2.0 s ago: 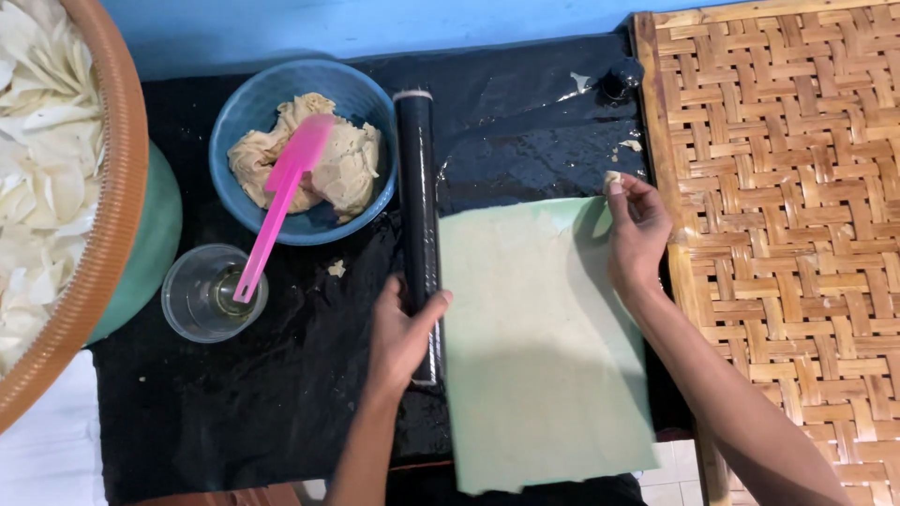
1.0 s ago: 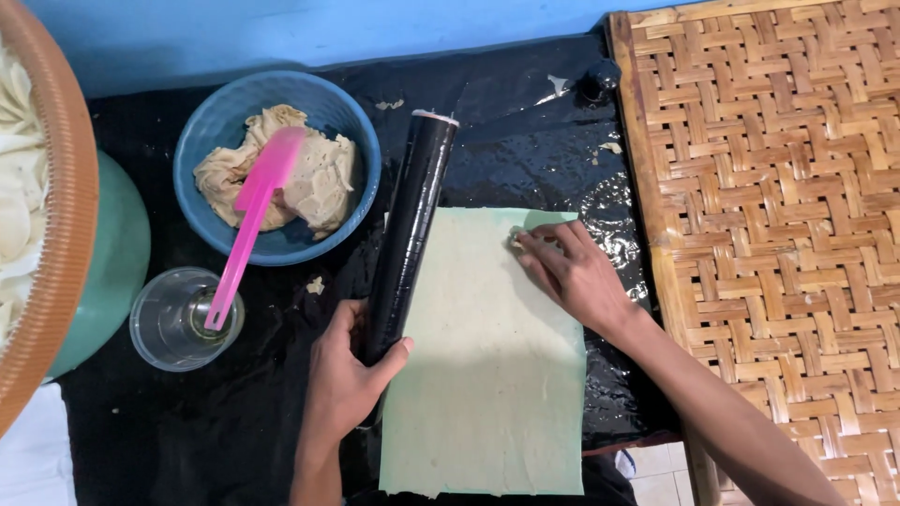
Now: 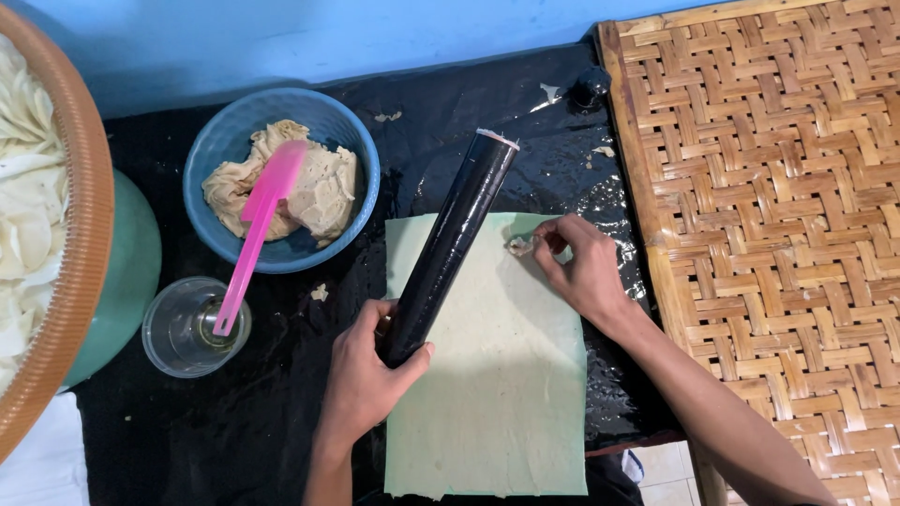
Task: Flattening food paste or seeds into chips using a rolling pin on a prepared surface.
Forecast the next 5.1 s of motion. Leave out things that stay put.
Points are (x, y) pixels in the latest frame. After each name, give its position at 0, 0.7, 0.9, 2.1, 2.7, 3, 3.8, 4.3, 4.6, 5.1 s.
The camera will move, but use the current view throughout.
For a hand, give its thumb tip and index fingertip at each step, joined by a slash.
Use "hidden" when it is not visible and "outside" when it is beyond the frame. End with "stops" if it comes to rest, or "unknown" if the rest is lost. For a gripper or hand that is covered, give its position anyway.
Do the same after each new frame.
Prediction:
black rolling pin: (442, 261) (448, 264) (447, 265) (452, 265) (475, 241) (477, 259) (476, 246) (476, 236) (479, 262) (480, 264)
small dough scrap: (519, 245) (510, 248) (511, 248) hidden hidden (482, 229) stops
left hand: (430, 346)/(401, 313) (433, 348)/(406, 319) (434, 346)/(407, 317) (427, 302)/(412, 258) (474, 264)/(452, 206) (477, 294)/(463, 243) (479, 261)/(449, 210) (472, 198)/(436, 153) (482, 274)/(455, 220) (467, 286)/(454, 247)
right hand: (542, 241)/(542, 235) (529, 244)/(528, 239) (527, 251)/(525, 239) (594, 189)/(579, 185) (513, 208)/(517, 161) (519, 241)/(525, 188) (515, 218)/(522, 167) (502, 183)/(501, 173) (510, 211)/(508, 196) (518, 268)/(521, 229)

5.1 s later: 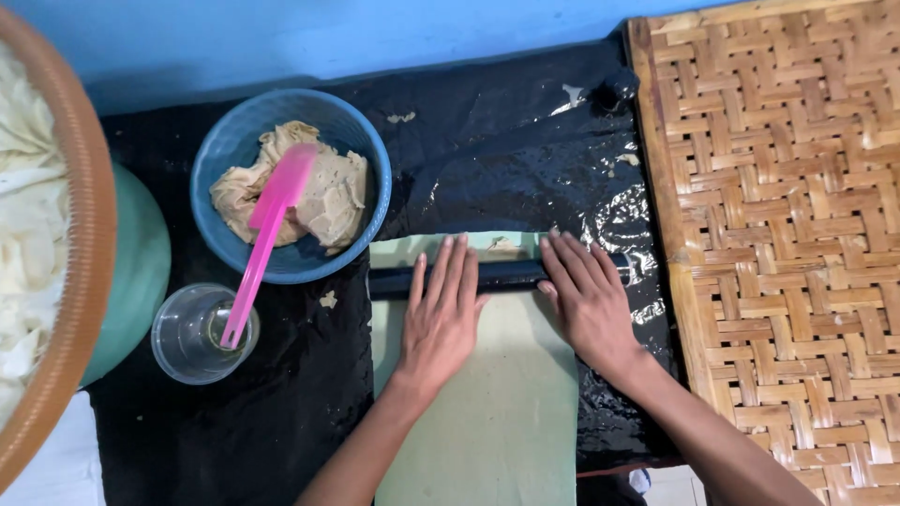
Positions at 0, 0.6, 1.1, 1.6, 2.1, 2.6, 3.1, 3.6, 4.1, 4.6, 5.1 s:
black rolling pin: (501, 275) (502, 253) (506, 241) (508, 219) (513, 216) (563, 186) (533, 195) (519, 203) (518, 209) (534, 222) (523, 278)
small dough scrap: (502, 249) (502, 249) hidden hidden hidden (582, 200) (574, 251) (581, 257) (567, 271) stops
left hand: (487, 298)/(475, 257) (500, 258)/(469, 202) (503, 251)/(475, 200) (506, 191)/(474, 153) (502, 239)/(487, 195) (532, 241)/(511, 213) (507, 260)/(489, 238) (490, 272)/(475, 252) (489, 277)/(473, 255) (497, 285)/(474, 255) (496, 311)/(487, 267)
right hand: (541, 282)/(546, 241) (530, 248)/(538, 196) (533, 245)/(550, 194) (533, 182)/(539, 145) (601, 151)/(601, 123) (588, 201)/(580, 177) (584, 255)/(576, 246) (578, 268)/(586, 249) (579, 290)/(567, 261) (586, 248)/(589, 229) (664, 196)/(631, 198)

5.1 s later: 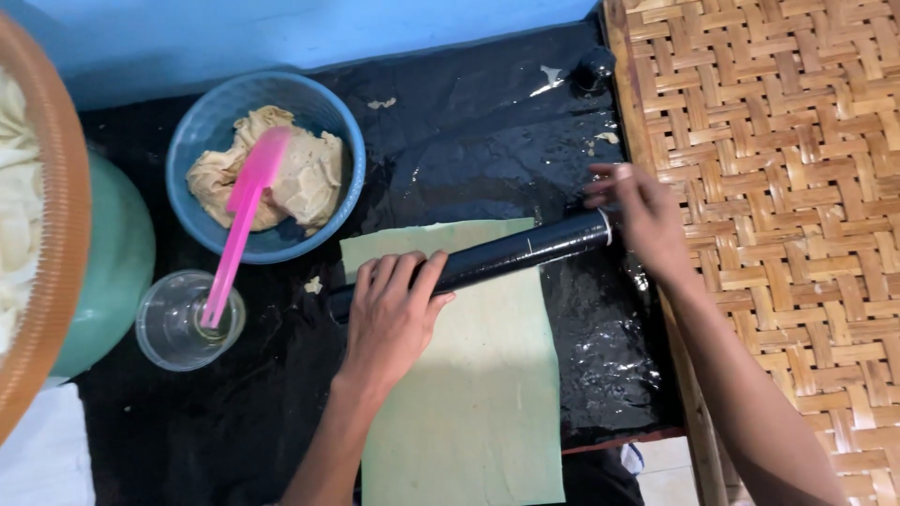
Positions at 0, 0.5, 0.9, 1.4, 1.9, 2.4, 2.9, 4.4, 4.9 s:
black rolling pin: (474, 263) (470, 264) (460, 298) (462, 273) (438, 252) (465, 243) (464, 267) (454, 258) (457, 278)
left hand: (449, 298)/(437, 254) (449, 291)/(457, 241) (476, 320)/(469, 283) (489, 285)/(467, 244) (470, 264)/(438, 228) (478, 262)/(476, 220) (452, 313)/(476, 265) (487, 240)/(446, 197) (484, 299)/(470, 255)
right hand: (614, 175)/(585, 179) (533, 237)/(539, 188) (531, 296)/(534, 242) (513, 227)/(504, 181) (468, 172)/(468, 133) (524, 207)/(527, 168) (527, 296)/(547, 238) (499, 217)/(502, 170) (518, 275)/(526, 223)

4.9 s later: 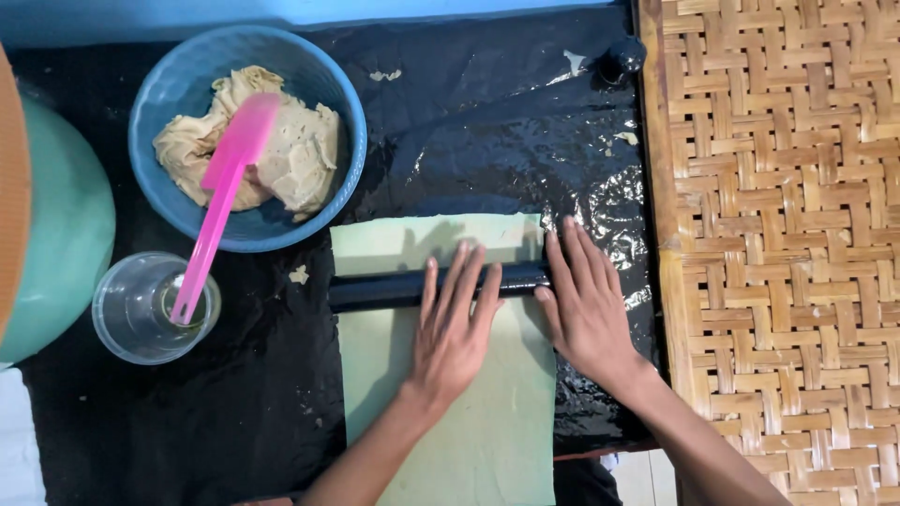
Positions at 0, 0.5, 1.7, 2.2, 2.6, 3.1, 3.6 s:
black rolling pin: (475, 284) (479, 224) (475, 212) (469, 188) (416, 269) (357, 310) (344, 310)
left hand: (502, 309)/(492, 261) (514, 213)/(485, 164) (504, 171)/(467, 121) (469, 212)/(433, 179) (393, 311)/(383, 291) (337, 339)/(343, 327) (324, 338)/(334, 328)
right hand: (541, 286)/(556, 232) (541, 208)/(555, 156) (532, 126)/(552, 89) (576, 168)/(583, 165) (515, 223)/(521, 216) (566, 206)/(552, 207) (571, 216)/(561, 213)

